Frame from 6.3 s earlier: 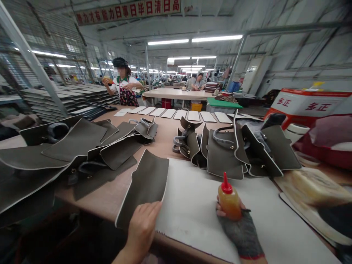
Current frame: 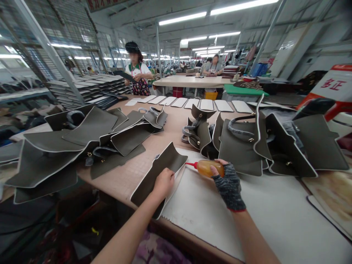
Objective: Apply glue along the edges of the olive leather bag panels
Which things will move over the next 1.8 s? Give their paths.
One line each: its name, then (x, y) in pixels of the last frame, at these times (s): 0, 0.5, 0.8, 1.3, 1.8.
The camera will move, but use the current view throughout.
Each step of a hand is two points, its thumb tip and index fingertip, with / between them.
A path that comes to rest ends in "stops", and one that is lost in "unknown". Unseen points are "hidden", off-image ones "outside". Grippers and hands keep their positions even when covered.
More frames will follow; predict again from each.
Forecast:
glue squeeze bottle with red nozzle: (209, 169) (208, 173) (205, 179) (201, 187) (195, 195)
right hand: (213, 168)/(217, 162) (213, 170)/(215, 164) (211, 173)/(212, 168) (207, 178)/(206, 175) (202, 183)/(200, 180)

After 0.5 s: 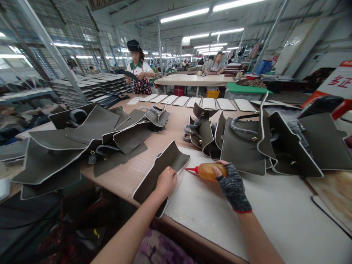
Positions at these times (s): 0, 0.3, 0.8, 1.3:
glue squeeze bottle with red nozzle: (210, 172) (208, 177) (203, 185) (198, 193)
right hand: (216, 168)/(218, 163) (214, 171)/(215, 167) (210, 177)/(209, 174) (204, 182)/(202, 179)

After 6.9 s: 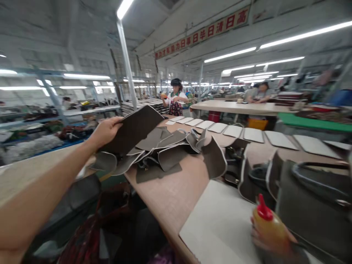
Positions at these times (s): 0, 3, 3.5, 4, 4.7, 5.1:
glue squeeze bottle with red nozzle: (271, 231) hidden outside outside outside outside
flat olive leather panel: (134, 129) (158, 138) stops
left hand: (121, 124)/(125, 122) (256, 247)/(247, 232) (253, 240)/(251, 235) (241, 227)/(243, 231) (246, 231)/(248, 235) (245, 231)/(247, 236)

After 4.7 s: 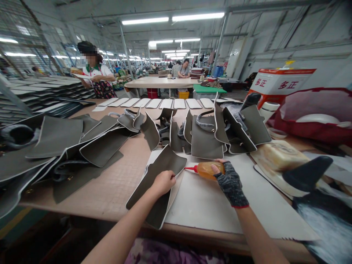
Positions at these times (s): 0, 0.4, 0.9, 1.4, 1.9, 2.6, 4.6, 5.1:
glue squeeze bottle with red nozzle: (209, 170) (207, 180) (204, 195) (200, 206) (222, 174) (211, 174) hidden hidden
olive leather bag panel with handle: (157, 183) (157, 184) (157, 184) (157, 185) (157, 184) (173, 190) (186, 112) (186, 112)
olive leather bag panel with handle: (103, 147) (103, 147) (103, 147) (103, 147) (103, 147) (103, 147) (104, 146) (99, 154)
left hand: (174, 179)/(176, 180) (173, 179)/(176, 181) (174, 179)/(176, 181) (175, 180)/(176, 181) (176, 183)/(178, 183) (162, 183)/(165, 166) (95, 137)/(98, 139) (90, 150)/(92, 152)
right hand: (215, 167)/(217, 162) (214, 174)/(215, 170) (211, 186)/(211, 182) (207, 194)/(207, 190) (227, 178)/(213, 172) (216, 172)/(206, 170) unknown

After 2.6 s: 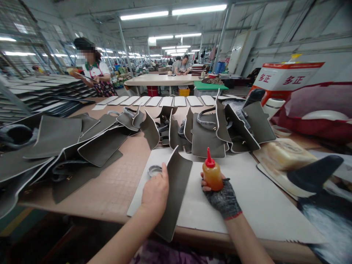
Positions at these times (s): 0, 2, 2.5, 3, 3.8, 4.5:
glue squeeze bottle with red nozzle: (212, 175) hidden hidden (212, 178) (218, 189) (211, 179)
olive leather bag panel with handle: (173, 191) (186, 110) stops
olive leather bag panel with handle: (102, 147) (102, 146) (97, 154) (113, 159) (155, 194) (155, 192)
left hand: (162, 184)/(164, 166) (93, 137)/(96, 139) (87, 150)/(90, 152) (93, 160)/(101, 158) (172, 201)/(168, 195) (169, 188)/(175, 184)

